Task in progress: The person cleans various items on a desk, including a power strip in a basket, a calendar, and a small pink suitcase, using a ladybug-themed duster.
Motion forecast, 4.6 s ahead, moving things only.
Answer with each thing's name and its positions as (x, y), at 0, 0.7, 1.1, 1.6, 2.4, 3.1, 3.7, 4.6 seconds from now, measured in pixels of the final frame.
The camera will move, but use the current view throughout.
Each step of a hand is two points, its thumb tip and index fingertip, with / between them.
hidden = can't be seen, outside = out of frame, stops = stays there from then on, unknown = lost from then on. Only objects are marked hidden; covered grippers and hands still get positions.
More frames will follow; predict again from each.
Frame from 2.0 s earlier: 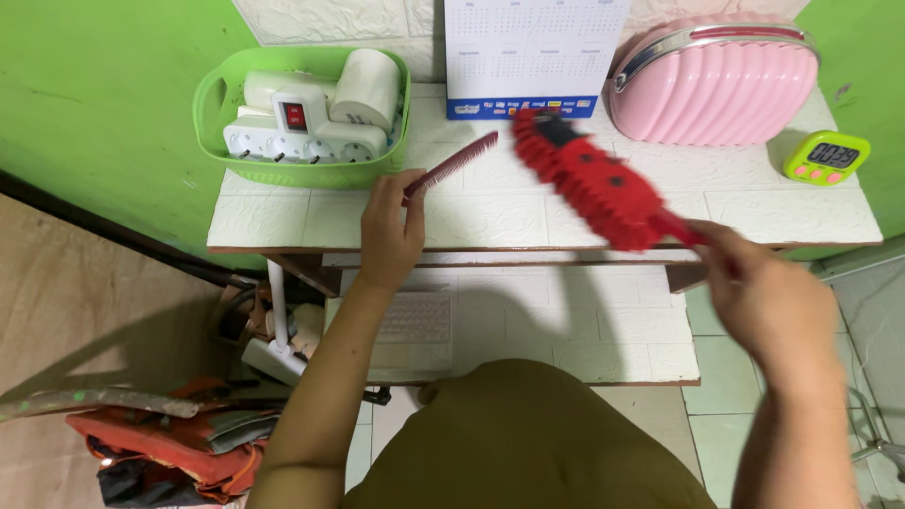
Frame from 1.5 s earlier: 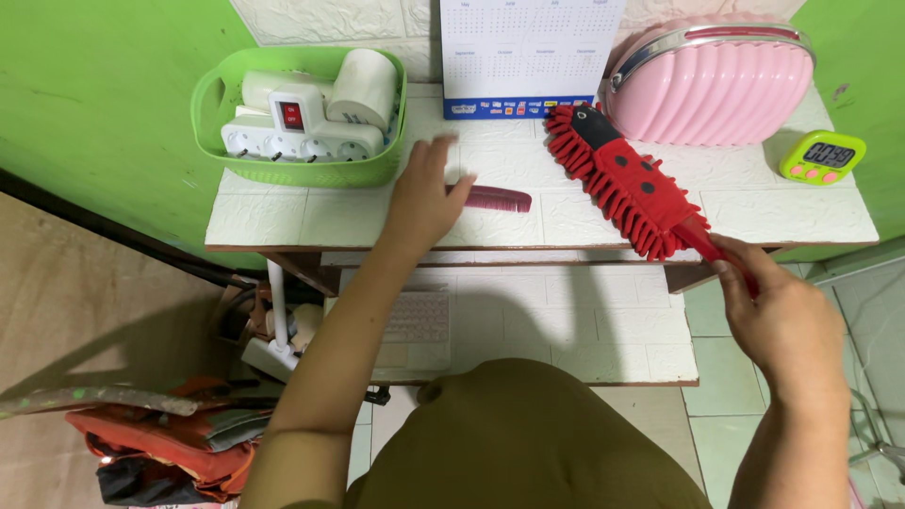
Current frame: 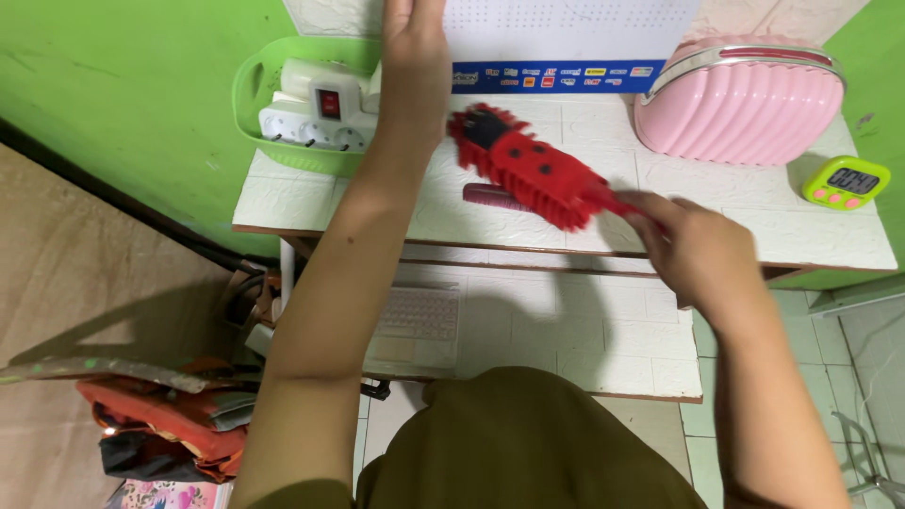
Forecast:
red ladybug duster: (544, 177) (563, 145) (540, 164) (534, 158) (609, 157) (583, 149) (614, 157) (592, 224)
white and blue desk calendar: (552, 25) (510, 11) (519, 12) (527, 22) (543, 27) (540, 34) (538, 32) (527, 37)
left hand: outside outside outside outside outside outside outside (422, 9)/outside
right hand: (631, 222)/(625, 201) (637, 191)/(626, 172) (614, 228)/(606, 206) (601, 220)/(593, 196) (683, 209)/(665, 175) (643, 200)/(633, 170) (668, 205)/(671, 186) (679, 302)/(677, 265)

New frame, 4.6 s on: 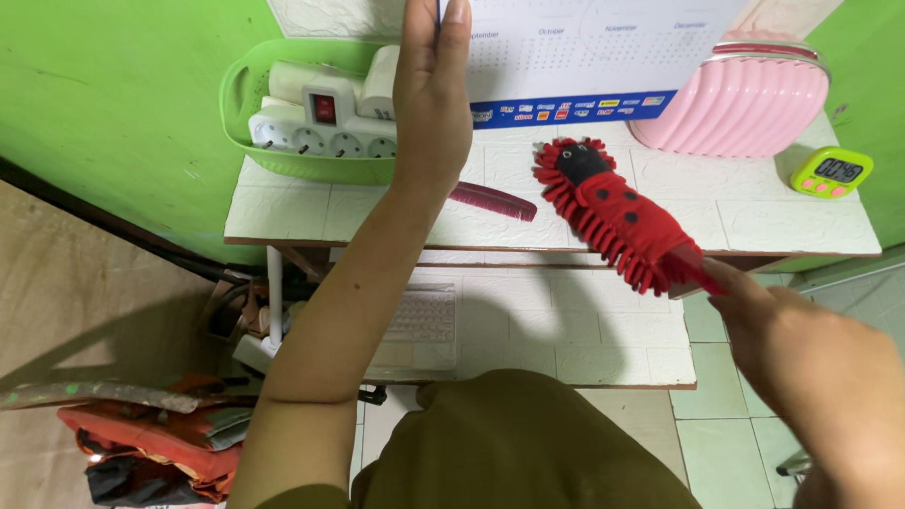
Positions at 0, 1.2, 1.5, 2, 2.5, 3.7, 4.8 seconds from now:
red ladybug duster: (628, 226) (535, 180) (533, 148) (547, 141) (639, 173) (696, 240) (711, 274)
white and blue desk calendar: (577, 45) (543, 28) (535, 29) (537, 33) (555, 47) (557, 74) (555, 74)
left hand: (455, 19)/outside (417, 4)/outside (402, 1)/outside (408, 5)/outside (431, 18)/(452, 3) (477, 81)/(473, 71) (475, 86)/(480, 73)
right hand: (729, 302)/(721, 263) (637, 241)/(605, 202) (603, 193)/(584, 160) (609, 179)/(597, 153) (717, 230)/(716, 205) (788, 333)/(796, 302) (821, 390)/(827, 352)

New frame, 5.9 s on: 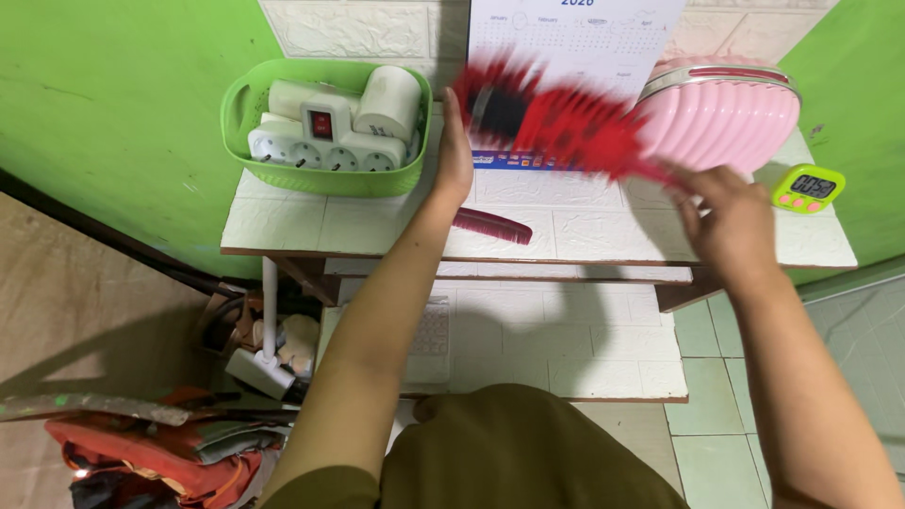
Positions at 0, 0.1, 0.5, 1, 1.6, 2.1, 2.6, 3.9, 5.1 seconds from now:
red ladybug duster: (577, 131) (562, 144) (607, 83) (648, 121) (670, 98) (595, 198) (616, 265) (644, 232) (627, 236)
maroon comb: (489, 225) (489, 225) (489, 225) (489, 225) (489, 225) (489, 225) (489, 225) (397, 239) (484, 187)
white and blue desk calendar: (563, 68) (561, 64) (525, 87) (528, 80) (532, 73) (539, 67) (527, 71) stops
right hand: (676, 189)/(675, 158) (670, 193)/(667, 164) (685, 180)/(692, 153) (714, 217)/(720, 199) (713, 213)/(724, 189) (690, 257)/(694, 236) (731, 323)/(731, 302) (735, 277)/(736, 269) (682, 333)/(695, 321)

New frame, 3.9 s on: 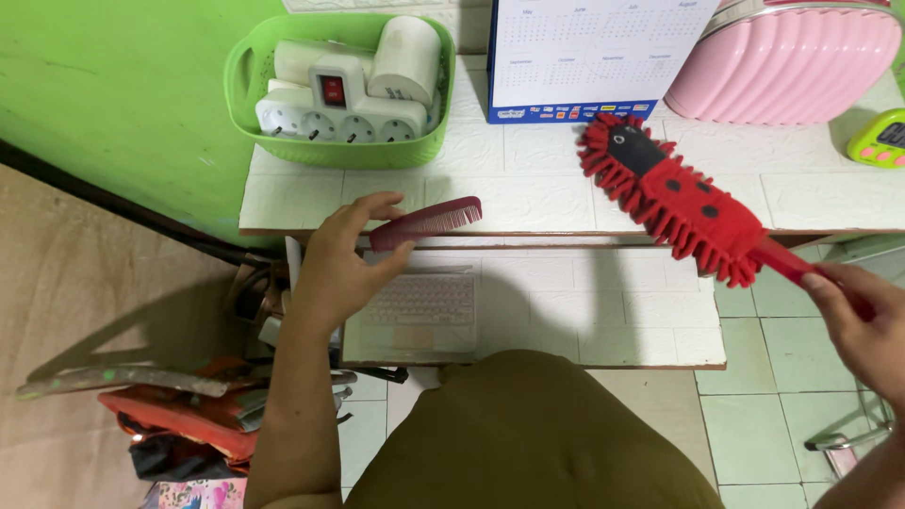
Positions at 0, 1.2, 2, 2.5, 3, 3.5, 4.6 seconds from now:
red ladybug duster: (693, 211) (675, 216) (647, 232) (660, 225) (606, 219) (631, 198) (743, 230)
maroon comb: (426, 223) (519, 162) (534, 160) (511, 155) (492, 115) (597, 149) (597, 149)
small pink ribbed suitcase: (785, 59) (785, 59) (785, 59) (785, 59) (785, 59) (785, 59) (752, 67)
left hand: (409, 249)/(397, 194) (506, 192)/(473, 121) (512, 191)/(498, 141) (497, 171)/(499, 136) (487, 130)/(484, 88) (458, 142)/(458, 130) (700, 100)/(714, 40)
right hand: (798, 264)/(798, 254) (734, 325)/(749, 313) (694, 338)/(672, 365) (715, 336)/(710, 331) (678, 326)/(695, 308) (687, 308)/(706, 292) (822, 357)/(832, 322)

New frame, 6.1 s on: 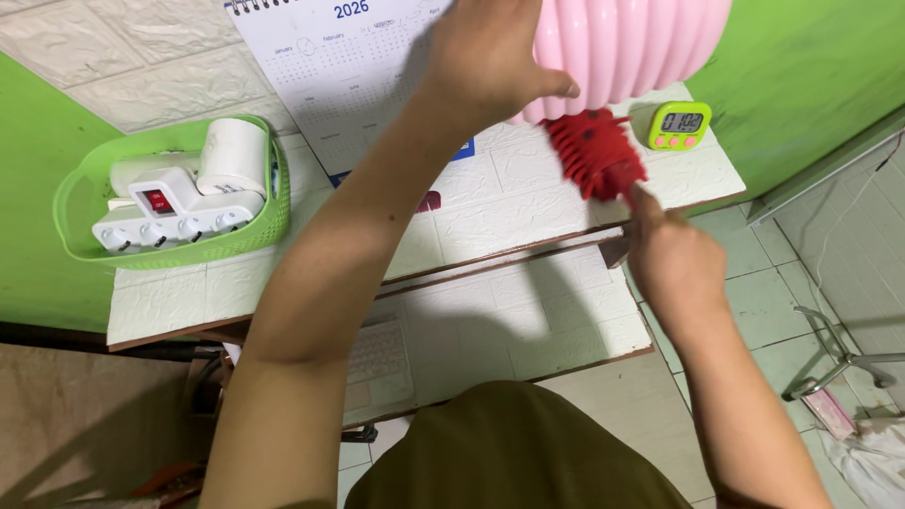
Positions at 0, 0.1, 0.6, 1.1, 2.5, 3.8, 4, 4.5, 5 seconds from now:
red ladybug duster: (597, 153) (583, 160) (616, 200) (675, 198) (779, 98) (625, 186) (614, 178) (702, 248) (660, 268)
small pink ribbed suitcase: (615, 40) (614, 44) (605, 48) (601, 50) (603, 48) (597, 75) (589, 79) (587, 86) (580, 94)
left hand: (565, 90)/outside (565, 95)/outside (558, 97)/(536, 5) (556, 90)/(523, 20) (554, 101)/(531, 9) (540, 121)/(525, 19) (540, 129)/(527, 12) (537, 135)/(527, 14) (531, 147)/(519, 18)
right hand: (642, 216)/(642, 190) (635, 229)/(634, 203) (702, 287)/(703, 255) (837, 265)/(835, 250) (845, 226)/(846, 219) (696, 263)/(695, 233) (685, 252)/(684, 220) (759, 357)/(756, 329) (796, 378)/(788, 355)

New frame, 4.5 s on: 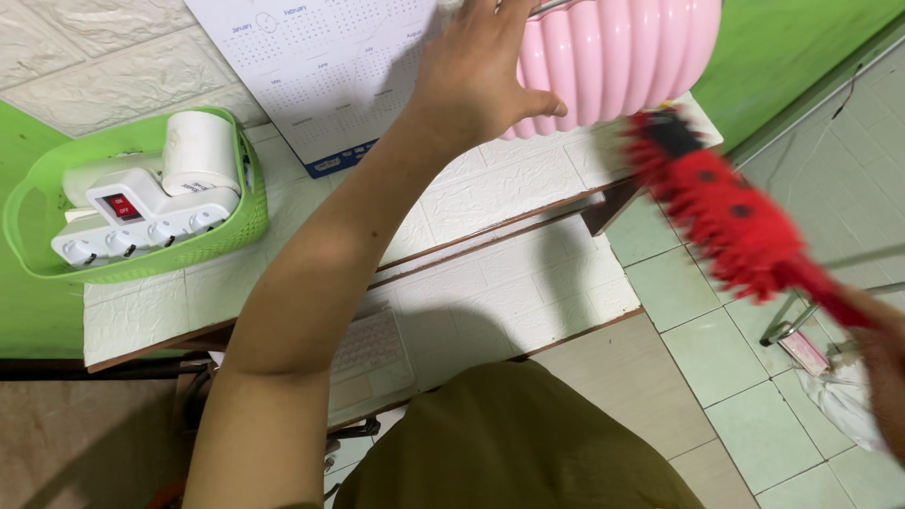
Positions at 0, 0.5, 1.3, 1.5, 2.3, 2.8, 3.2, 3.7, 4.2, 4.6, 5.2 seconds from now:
red ladybug duster: (724, 215) (680, 238) (732, 219) (871, 215) (803, 313) outside outside outside outside outside outside
small pink ribbed suitcase: (601, 57) (596, 67) (603, 97) (601, 106) outside outside outside outside outside outside outside
left hand: (555, 112)/outside (549, 125)/outside (557, 151)/(536, 33) (552, 162)/(535, 42) (706, 294)/(757, 223) (866, 376)/outside (904, 411)/outside (862, 430)/(872, 437) (861, 439)/(867, 439) (868, 434)/(879, 440) (877, 422)/(873, 420)
right hand: (791, 318)/(786, 291) (827, 336)/(818, 313) (852, 308)/(849, 278) (902, 314)/(904, 295) (833, 487)/(858, 476) outside outside outside outside outside outside

